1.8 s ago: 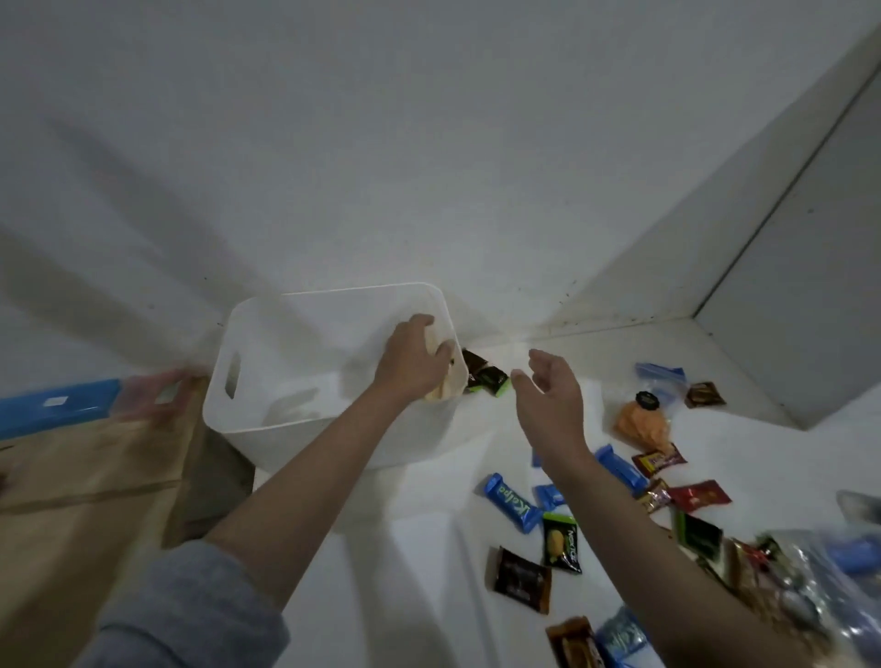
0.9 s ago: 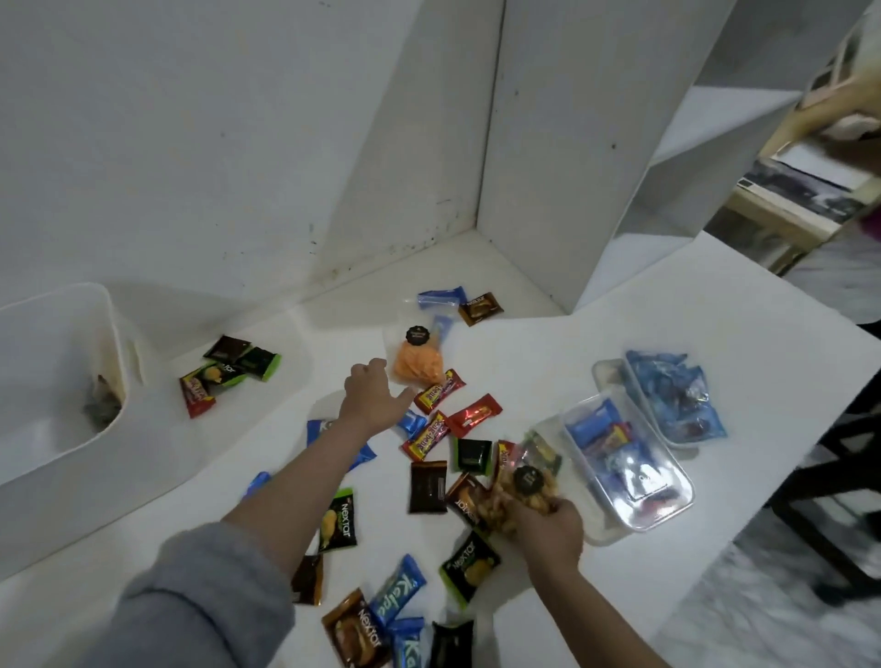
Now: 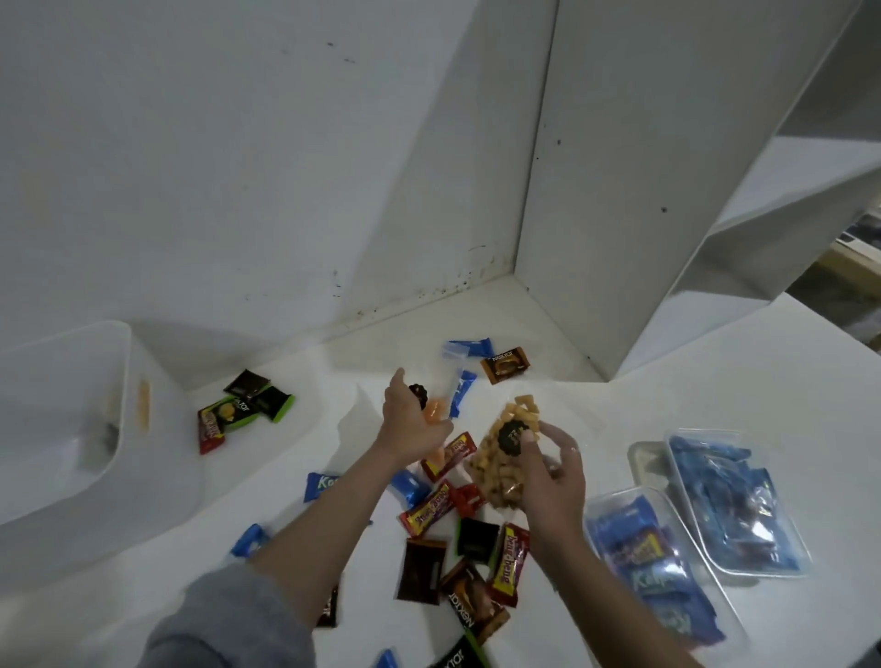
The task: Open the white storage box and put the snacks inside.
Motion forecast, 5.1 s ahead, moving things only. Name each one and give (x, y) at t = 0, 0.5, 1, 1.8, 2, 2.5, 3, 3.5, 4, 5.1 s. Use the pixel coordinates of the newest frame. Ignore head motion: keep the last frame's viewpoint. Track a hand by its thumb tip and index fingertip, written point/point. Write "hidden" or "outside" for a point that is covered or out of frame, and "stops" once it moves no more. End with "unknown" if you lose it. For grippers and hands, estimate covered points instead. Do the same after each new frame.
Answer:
clear bag of orange snacks: (432, 405) (169, 474) outside (42, 478) (47, 474) outside outside outside outside hidden
clear bag of golden crackers: (505, 452) (190, 548) outside outside (27, 469) outside outside (10, 535) stops
clear container of light blue packets: (736, 503) (736, 503) (736, 503) (736, 503) (736, 503) (736, 503) (736, 503) (736, 503) (727, 496) (676, 563)
clear container of mixed wafer bars: (658, 572) (658, 572) (658, 572) (658, 572) (658, 572) (658, 572) (658, 572) (658, 572) (648, 578) (686, 639)
left hand: (450, 422)/(401, 368) (182, 445)/(142, 396) outside (42, 481)/(19, 436) (47, 472)/(27, 444) outside/(3, 425) outside/(10, 426) (525, 498)/(501, 485) (641, 588)/(615, 579) (668, 580)/(626, 577)
right hand: (527, 429)/(530, 421) (298, 440)/(295, 445) outside (29, 439)/(16, 443) (46, 434)/(50, 440) (7, 409)/outside (99, 410)/(77, 401) (596, 478)/(599, 449) (767, 524)/(781, 525) (736, 565)/(710, 569)

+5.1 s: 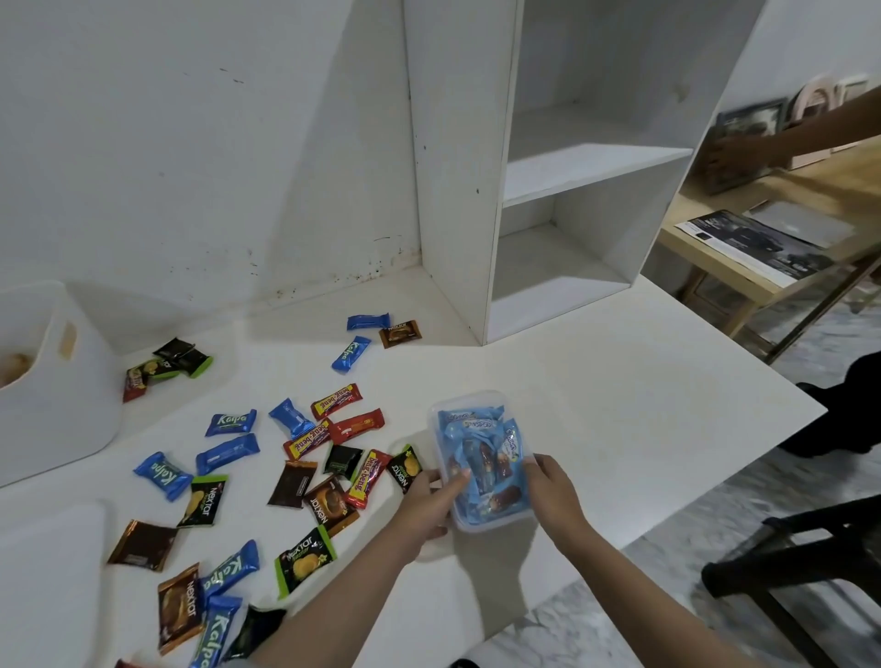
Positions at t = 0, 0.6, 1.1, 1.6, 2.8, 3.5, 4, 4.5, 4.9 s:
clear container of light blue packets: (480, 459) (424, 432) (86, 414) outside outside outside stops
clear container of mixed wafer bars: (489, 521) (420, 496) (32, 510) outside hidden hidden hidden hidden hidden
handful of blue and brown snack packets: (204, 588) (204, 588) (204, 588) (204, 588) (204, 588) (204, 588) (204, 588) (222, 547) (244, 524)
handful of dark assorted snack packets: (337, 497) (337, 497) (337, 497) (337, 497) (337, 497) (337, 497) (337, 497) (330, 498) (347, 470)
left hand: (467, 466)/(449, 476) (409, 436)/(398, 446) (52, 417)/(71, 433) outside outside outside (151, 620)/(155, 572) (225, 582)/(198, 553) (276, 539)/(255, 515)
right hand: (527, 459)/(514, 468) (464, 430)/(452, 456) (137, 402)/(158, 425) outside outside outside (194, 602)/(255, 537) (262, 577)/(298, 511) (314, 499)/(343, 428)

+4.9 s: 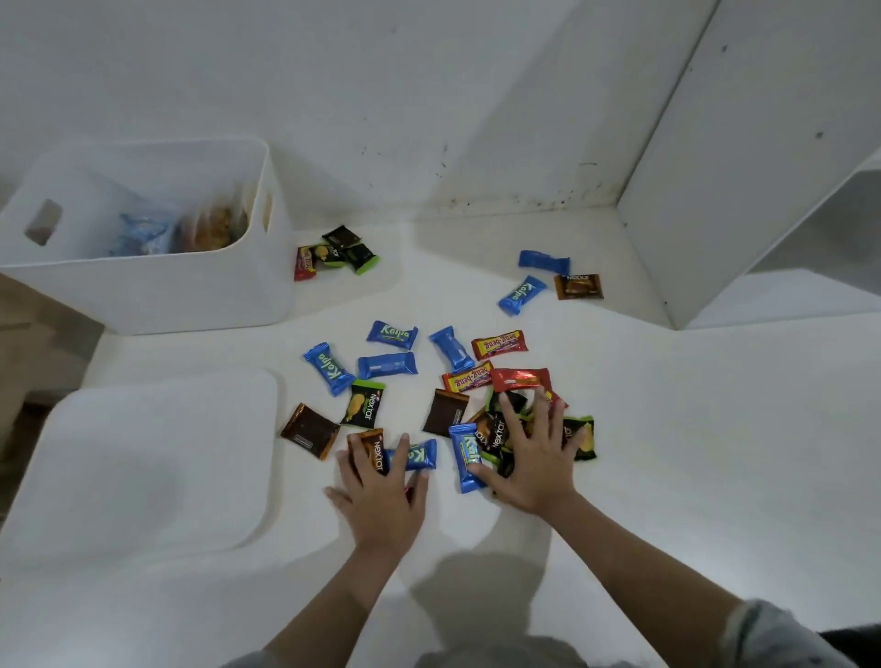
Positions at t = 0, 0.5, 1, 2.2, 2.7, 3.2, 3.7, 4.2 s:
handful of blue and brown snack packets: (392, 453) (397, 445) (352, 424) hidden hidden hidden hidden hidden
handful of dark assorted snack packets: (498, 438) (470, 437) (456, 429) (199, 245) hidden hidden hidden hidden
handful of brown and green Nextar packets: (337, 417) (337, 417) (337, 417) (337, 417) (337, 417) (337, 417) (370, 395) (371, 396)
handful of red snack bars: (486, 359) (486, 359) (486, 359) (486, 359) (486, 359) (486, 359) (486, 359) (456, 372)
left hand: (420, 479)/(402, 448) (408, 479)/(396, 454) (353, 433)/(348, 419) (135, 177)/(156, 207) (154, 247)/(152, 237) (359, 441)/(332, 407) (418, 411)/(365, 365) (395, 395)/(368, 382)
right hand: (469, 462)/(504, 396) (452, 464)/(465, 434) (449, 434)/(458, 422) (160, 160)/(192, 179) (257, 187)/(252, 194) (404, 478)/(457, 430) (480, 395)/(536, 333) (465, 402)/(471, 374)

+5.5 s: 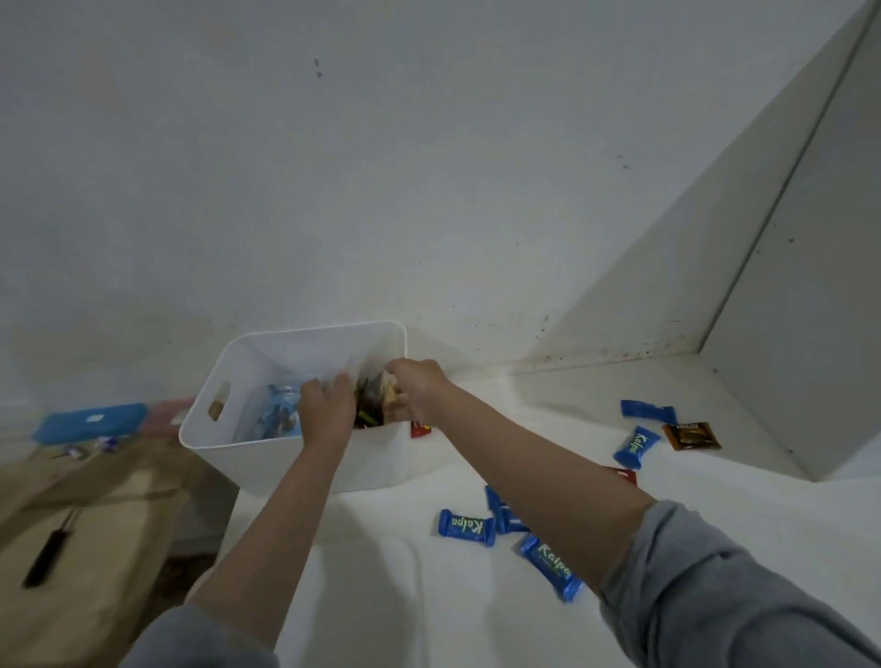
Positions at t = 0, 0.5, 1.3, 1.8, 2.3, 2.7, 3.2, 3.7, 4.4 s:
handful of blue Kalpa bars: (507, 532) (507, 532) (509, 519) (509, 524) (438, 429) (330, 375) (361, 414) stops
pair of blue Kalpa bars: (643, 428) (643, 428) (629, 448) (642, 490) (499, 400) (384, 367) hidden hidden hidden
handful of blue, brown and red packets: hidden (573, 490) (573, 490) (573, 490) (573, 490) (573, 490) (573, 490) (573, 490) (552, 479)
left hand: (338, 374)/(332, 384) (539, 544)/(469, 493) (565, 530)/(532, 507) (545, 543)/(524, 516) (459, 444)/(441, 430) (339, 371)/(323, 372) (409, 420)/(408, 416) (485, 464)/(449, 441) (486, 416)/(462, 400)
right hand: (385, 374)/(387, 381) (617, 454)/(633, 448) (623, 462)/(631, 441) (650, 494)/(650, 487) (510, 408)/(511, 404) (367, 359)/(376, 370) (472, 435)/(478, 423) (575, 542)/(630, 492) (550, 490)/(554, 470)

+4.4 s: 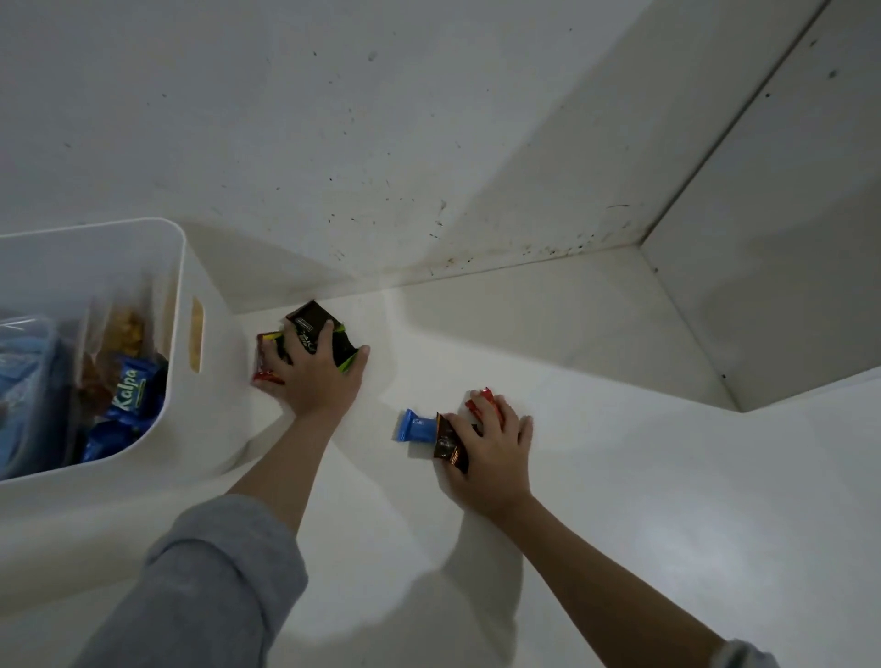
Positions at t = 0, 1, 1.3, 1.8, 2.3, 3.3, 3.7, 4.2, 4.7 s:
handful of black and green packets: (314, 335) (276, 508) (41, 476) outside hidden hidden hidden hidden hidden
handful of blue, brown and red packets: (449, 431) (426, 438) (218, 370) (86, 281) (107, 376) (107, 376) (107, 376) (107, 376) hidden
red and yellow snack bar: (267, 361) (359, 481) (344, 489) (344, 489) (319, 483) (240, 467) outside hidden hidden
left hand: (364, 352)/(331, 329) (308, 537)/(289, 529) (91, 503)/(42, 501) outside (29, 539)/outside outside/(27, 619) outside outside outside
right hand: (444, 453)/(450, 423) (416, 464)/(420, 495) (176, 423)/(195, 471) outside/(51, 327) (112, 426)/(152, 383) (216, 472)/(236, 442) outside/(39, 402) outside/(286, 662) outside/(183, 593)

